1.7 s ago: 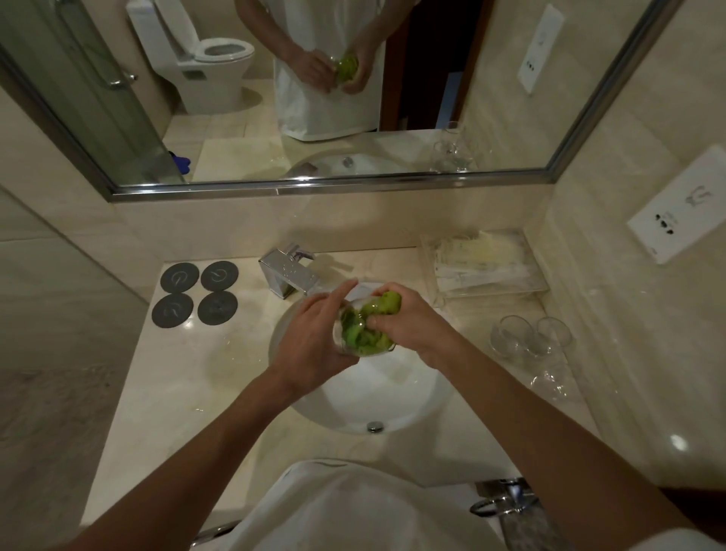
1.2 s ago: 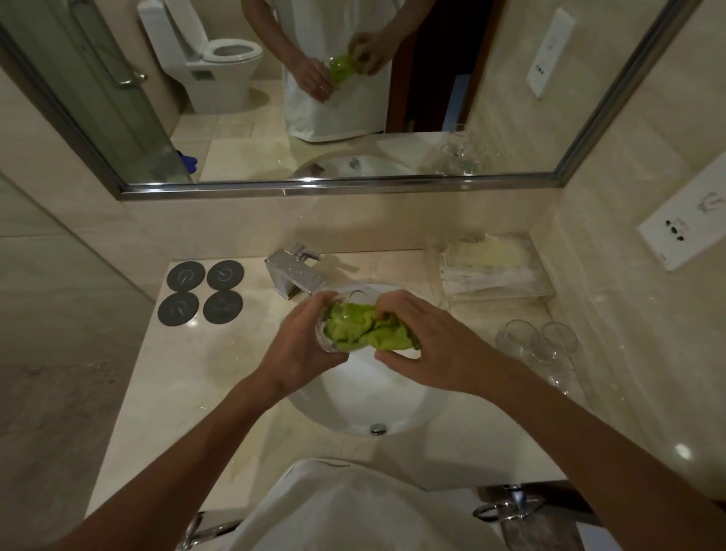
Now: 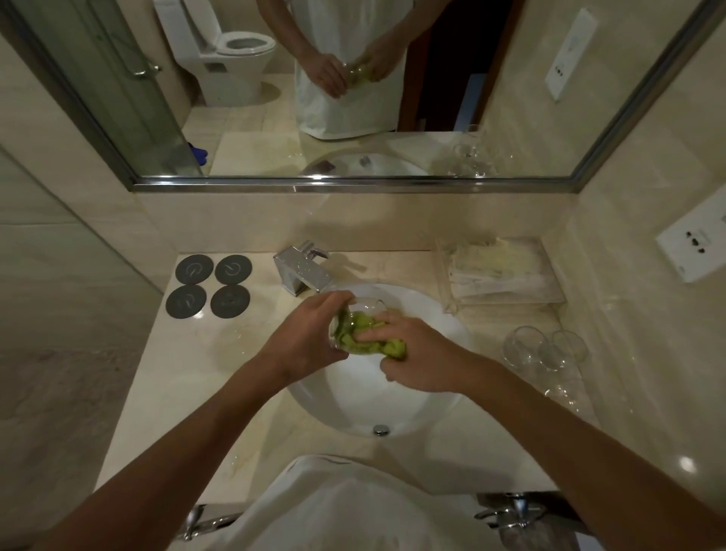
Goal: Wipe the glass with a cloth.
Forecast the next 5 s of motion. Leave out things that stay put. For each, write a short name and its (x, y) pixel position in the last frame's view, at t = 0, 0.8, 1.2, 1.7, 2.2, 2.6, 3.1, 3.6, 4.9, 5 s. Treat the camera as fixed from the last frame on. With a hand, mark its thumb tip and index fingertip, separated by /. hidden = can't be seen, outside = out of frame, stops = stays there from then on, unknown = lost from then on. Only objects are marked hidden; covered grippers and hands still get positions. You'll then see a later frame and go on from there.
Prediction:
green cloth: (368, 336) (378, 326) (372, 341) (370, 329) (360, 331) (366, 347) (408, 295) (416, 346) (588, 404) (587, 400)
clear drinking glass: (358, 325) (364, 329) (360, 331) (362, 325) (360, 330) (365, 340) (343, 299) (417, 303) (528, 396) (526, 396)
left hand: (351, 353)/(354, 297) (357, 357)/(368, 300) (354, 354)/(363, 302) (360, 343)/(354, 296) (353, 352)/(360, 299) (358, 364)/(368, 312) (374, 324)/(342, 270) (438, 328)/(415, 277) (511, 422)/(543, 382) (511, 422)/(544, 381)
right hand: (385, 360)/(349, 335) (407, 326)/(385, 338) (381, 376)/(350, 337) (365, 359)/(343, 317) (397, 354)/(347, 323) (398, 356)/(347, 343) (400, 298)/(408, 283) (436, 313)/(406, 318) (613, 405)/(617, 396) (609, 398)/(611, 389)

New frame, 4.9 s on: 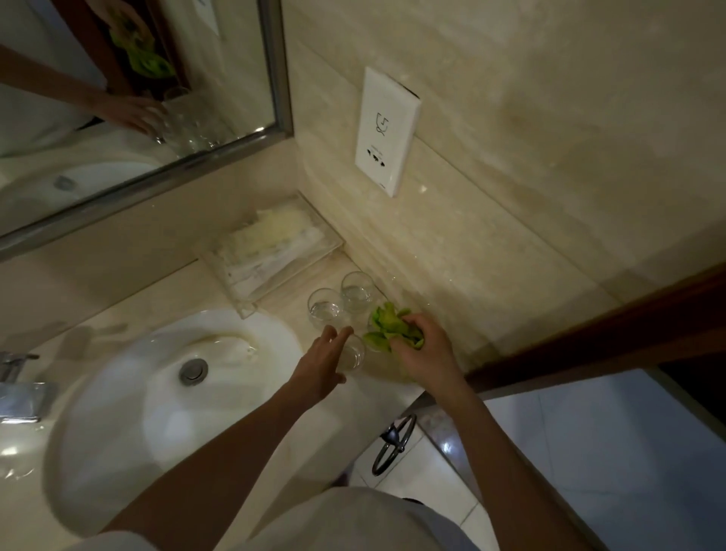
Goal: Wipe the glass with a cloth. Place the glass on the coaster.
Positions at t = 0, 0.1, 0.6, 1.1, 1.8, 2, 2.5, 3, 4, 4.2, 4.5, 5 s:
green cloth: (391, 327) (389, 325) (358, 312) (322, 262) (318, 288) stops
clear drinking glass: (327, 309) (327, 309) (327, 309) (327, 309) (327, 309) (328, 310) (225, 368) outside outside outside outside outside
clear drinking glass: (358, 292) (358, 292) (358, 292) (358, 292) (358, 292) (354, 294) (273, 315) (72, 453) outside outside outside outside
left hand: (344, 387)/(352, 333) (344, 386)/(352, 332) (349, 352)/(329, 289) (301, 271)/(290, 253) (326, 339)/(330, 282) (330, 330)/(326, 286) (240, 360)/(206, 351) outside/(43, 536) outside outside outside outside
right hand: (391, 334)/(391, 324) (384, 331)/(384, 321) (351, 315)/(353, 292) (340, 224)/(329, 245) (351, 312)/(346, 269) (353, 309)/(347, 272) (278, 341)/(260, 300) (95, 478)/(50, 436) outside outside outside outside

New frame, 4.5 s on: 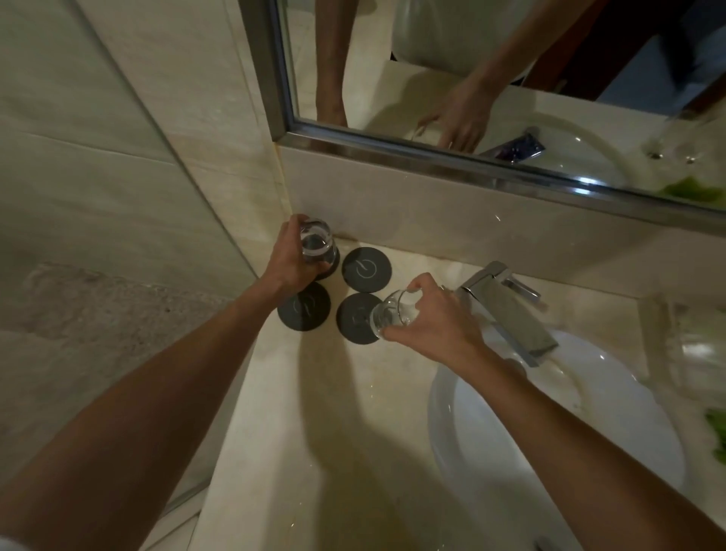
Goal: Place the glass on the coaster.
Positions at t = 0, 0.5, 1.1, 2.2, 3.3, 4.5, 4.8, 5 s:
clear drinking glass: outside outside outside outside outside (424, 457) (345, 405) (312, 373)
clear drinking glass: (395, 315) (379, 282) (371, 261) stops
clear drinking glass: outside outside outside outside outside (522, 449) (452, 407) (443, 384)
left hand: (331, 266)/(309, 222) (317, 287)/(286, 234) (300, 309)/(289, 286) (407, 364)/(409, 354) outside (441, 455)/(412, 463) (346, 410)/(353, 425) (320, 370)/(330, 376)
right hand: (380, 327)/(408, 289) (385, 276)/(365, 287) (343, 280)/(373, 243) (447, 363)/(447, 365) outside (539, 511)/(525, 436) (449, 446)/(452, 388) (430, 416)/(442, 362)

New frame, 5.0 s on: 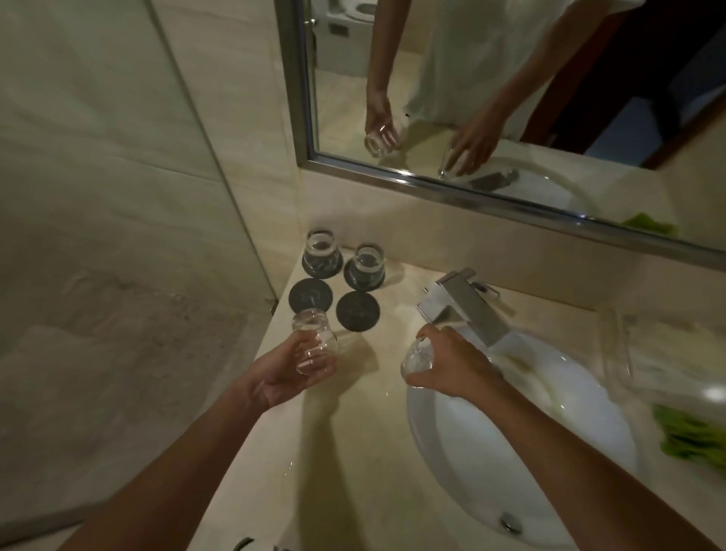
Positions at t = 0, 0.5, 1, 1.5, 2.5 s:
clear drinking glass: (313, 341) (297, 280) (310, 289) stops
clear drinking glass: (419, 361) (413, 344) (402, 342) (393, 323) (361, 305)
left hand: (320, 335)/(327, 344) (320, 300)/(292, 268) (328, 308)/(304, 273) (321, 316)/(290, 277) (306, 325)/(301, 283)
right hand: (404, 377)/(417, 339) (393, 352)/(411, 319) (382, 351)/(401, 318) (394, 298)/(391, 329) (336, 321)/(368, 286)

